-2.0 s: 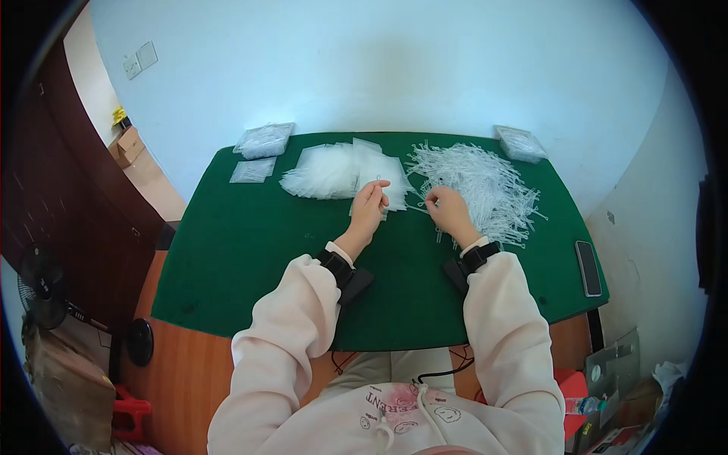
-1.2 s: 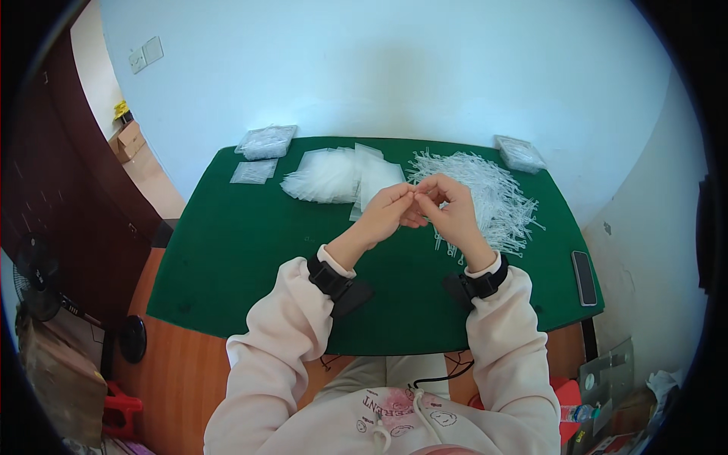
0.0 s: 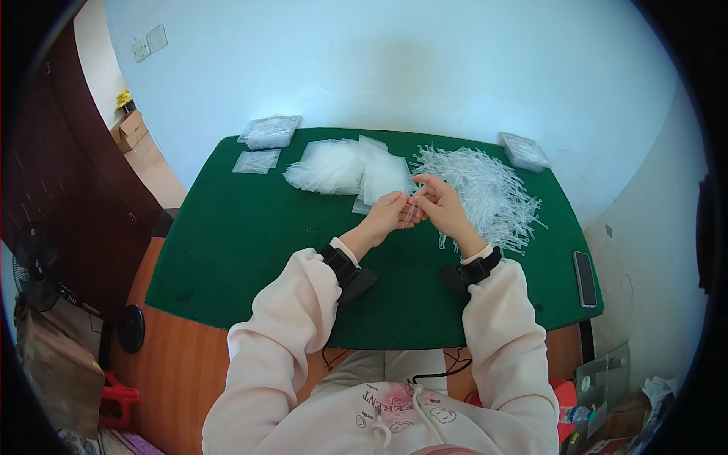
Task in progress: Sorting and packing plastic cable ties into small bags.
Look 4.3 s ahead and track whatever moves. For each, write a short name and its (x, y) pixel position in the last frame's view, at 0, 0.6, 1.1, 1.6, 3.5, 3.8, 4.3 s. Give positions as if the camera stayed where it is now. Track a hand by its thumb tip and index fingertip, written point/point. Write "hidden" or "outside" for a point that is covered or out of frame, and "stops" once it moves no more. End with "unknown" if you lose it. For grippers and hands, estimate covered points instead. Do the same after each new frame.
left hand: (406, 194)/(415, 203) (408, 206)/(414, 218) (405, 207)/(413, 218) (408, 206)/(415, 215) (417, 204)/(428, 215) (416, 204)/(425, 213) (404, 201)/(412, 210)
right hand: (416, 201)/(413, 179) (528, 350)/(529, 342) (555, 310)/(556, 304) (532, 270)/(536, 253) (428, 193)/(427, 190) (427, 200)/(425, 193) (435, 209)/(427, 203)

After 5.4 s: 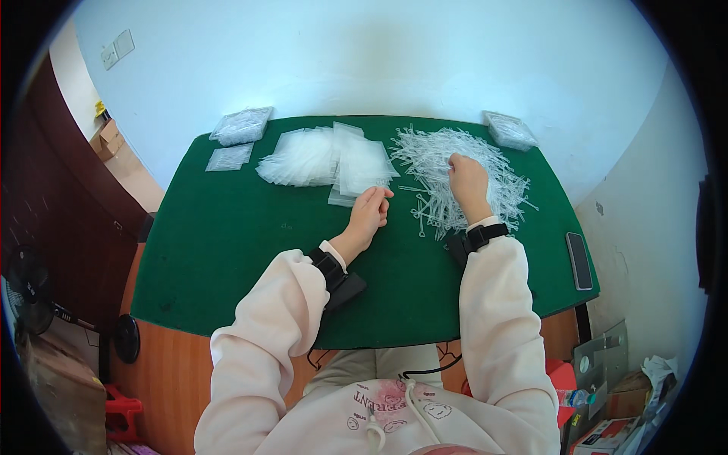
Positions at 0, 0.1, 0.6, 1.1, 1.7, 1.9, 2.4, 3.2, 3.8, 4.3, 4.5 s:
bunch of clear plastic cable ties: (379, 197) (378, 197) (376, 188) (400, 208) (397, 200) (390, 195) (377, 195) (380, 196) (390, 206) stops
clear plastic cable tie: (446, 168) (443, 165) (408, 194) (405, 198) (402, 193) hidden hidden hidden hidden hidden hidden
clear plastic cable tie: hidden hidden hidden hidden hidden hidden (423, 213) (418, 194) (396, 195) stops
left hand: (381, 190)/(391, 196) (381, 190)/(391, 196) (376, 179)/(386, 185) (402, 187)/(416, 197) (399, 187)/(411, 196) (394, 184)/(406, 192) (381, 187)/(390, 194) (384, 189)/(393, 195) (392, 191)/(402, 198) stops
right hand: (451, 169)/(453, 165) (450, 165)/(452, 161) (421, 167)/(420, 161) (412, 172)/(412, 165) (413, 177)/(409, 170) (418, 177)/(420, 172) (430, 220)/(432, 208) (421, 188)/(418, 184) (402, 180)/(401, 176) (402, 187)/(402, 185) (403, 188)/(403, 186)

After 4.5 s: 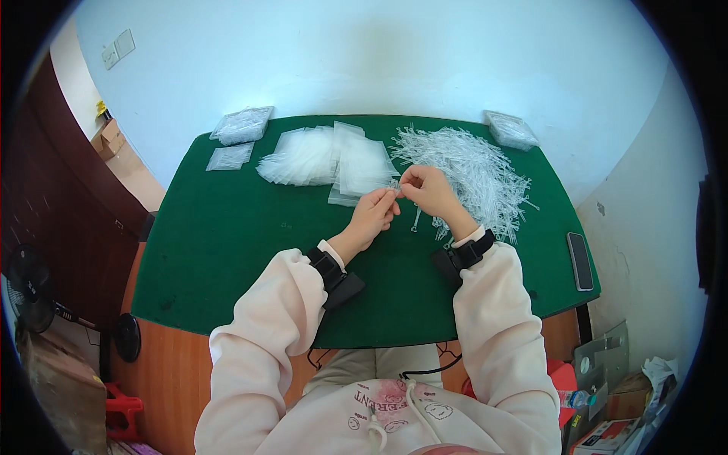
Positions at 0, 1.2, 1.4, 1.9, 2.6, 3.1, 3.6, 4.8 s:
bunch of clear plastic cable ties: (389, 202) (376, 195) (378, 196) (389, 206) (372, 195) stops
clear plastic cable tie: (416, 218) (411, 220) (398, 209) (395, 196) hidden hidden hidden hidden
left hand: (393, 193)/(403, 198) (382, 187)/(392, 191) (382, 186)/(392, 191) (393, 190)/(402, 201) (373, 184)/(384, 189) stops
right hand: (404, 188)/(404, 185) (415, 224)/(414, 220) (407, 213)/(404, 209) (399, 182)/(397, 180) (415, 198)/(418, 193) (430, 200)/(429, 197) (423, 178)/(423, 177) (422, 194)/(424, 193)

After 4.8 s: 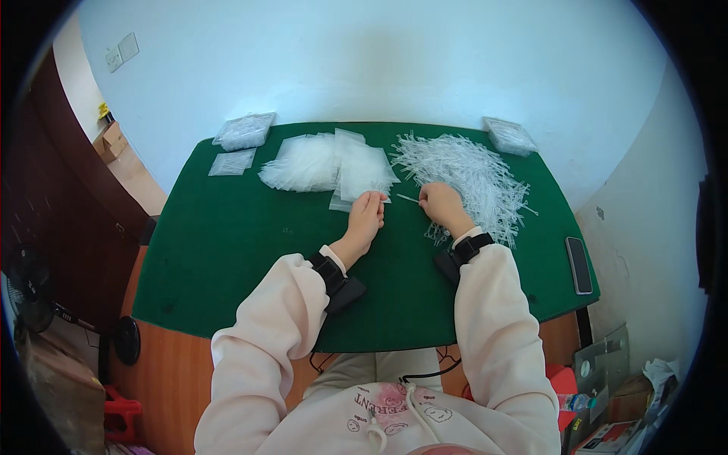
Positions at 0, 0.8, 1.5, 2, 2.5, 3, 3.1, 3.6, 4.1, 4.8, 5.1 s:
bunch of clear plastic cable ties: (375, 202) (357, 184) (384, 213) (379, 209) (367, 197) (354, 185) (358, 187) (387, 218) (336, 201) (349, 223) (348, 224)
small clear zip bag: hidden hidden hidden hidden hidden hidden hidden hidden (372, 173) (391, 218) (385, 244)
clear plastic cable tie: (409, 199) (389, 202) hidden hidden hidden hidden hidden hidden hidden hidden hidden
clear plastic cable tie: hidden hidden hidden (433, 199) (434, 183) (402, 193) (385, 220) (391, 211) hidden hidden hidden
left hand: (377, 192)/(386, 199) (360, 176)/(369, 184) (387, 200)/(394, 207) (379, 193)/(386, 198) unknown
right hand: (422, 201)/(424, 200) (406, 194)/(406, 195) (425, 198)/(437, 191) (432, 197)/(439, 196) (435, 173)/(438, 174) (412, 187)/(412, 187) (402, 207)/(401, 205) (402, 194)/(401, 183) (403, 184)/(398, 172) (397, 226)/(399, 216) (385, 252)/(381, 225)

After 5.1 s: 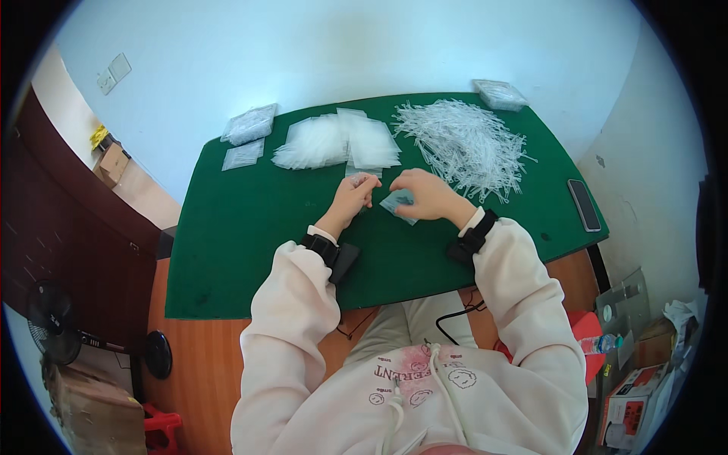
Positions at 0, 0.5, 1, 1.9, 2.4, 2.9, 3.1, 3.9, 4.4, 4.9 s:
bunch of clear plastic cable ties: (366, 191) (368, 193) (367, 192) (390, 155) (401, 162) (428, 178) (437, 166) (408, 176) (411, 180) (412, 182)
small clear zip bag: (403, 204) (411, 201) (413, 202) (410, 184) (414, 182) (426, 170) (437, 160) (408, 167) (411, 171) (413, 171)
left hand: (377, 178)/(380, 189) (375, 177)/(378, 188) (375, 176)/(378, 187) (380, 129)/(396, 138) (408, 145)/(412, 145) (398, 143)/(395, 131) (423, 175)/(419, 155) (411, 167)/(408, 154) (417, 170)/(416, 167) (415, 170)/(415, 166)
right hand: (404, 211)/(396, 187) (423, 232)/(387, 200) (424, 228)/(390, 194) (398, 197)/(407, 151) (400, 193)/(410, 148) (414, 176)/(436, 138) (423, 166)/(451, 135) (415, 176)/(416, 174) (417, 178)/(416, 175) (415, 179)/(411, 177)

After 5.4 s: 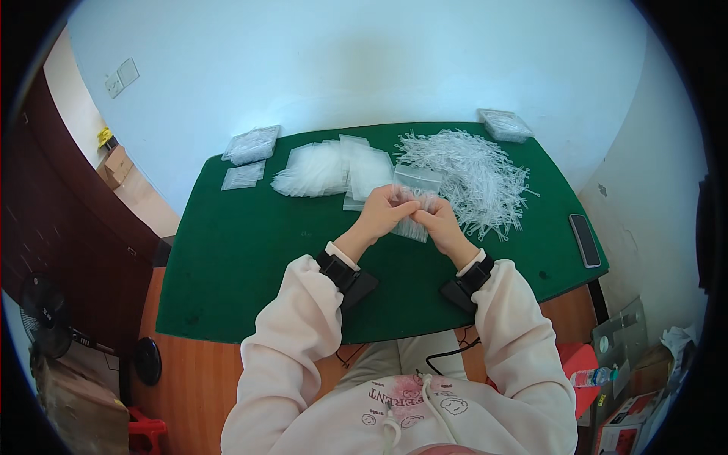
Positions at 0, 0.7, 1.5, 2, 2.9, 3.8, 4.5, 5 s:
bunch of clear plastic cable ties: (412, 216) (413, 216) (409, 212) (407, 213) (402, 235) (404, 236) (399, 236) (399, 242)
small clear zip bag: (414, 205) (413, 205) (408, 202) (407, 203) (403, 225) (405, 227) (401, 227) (400, 235)
left hand: (416, 206)/(413, 204) (414, 205)/(415, 207) (411, 201)/(411, 201) (411, 198)/(412, 198) (408, 201)/(406, 206) (399, 203)/(394, 210) (405, 201)/(401, 206) (409, 214)/(402, 222)
right hand: (413, 213)/(408, 210) (415, 212)/(407, 207) (419, 199)/(416, 203) (418, 202)/(418, 204) (422, 201)/(422, 205) (422, 205)/(422, 209) (420, 206)/(419, 212) (416, 211)/(416, 215)

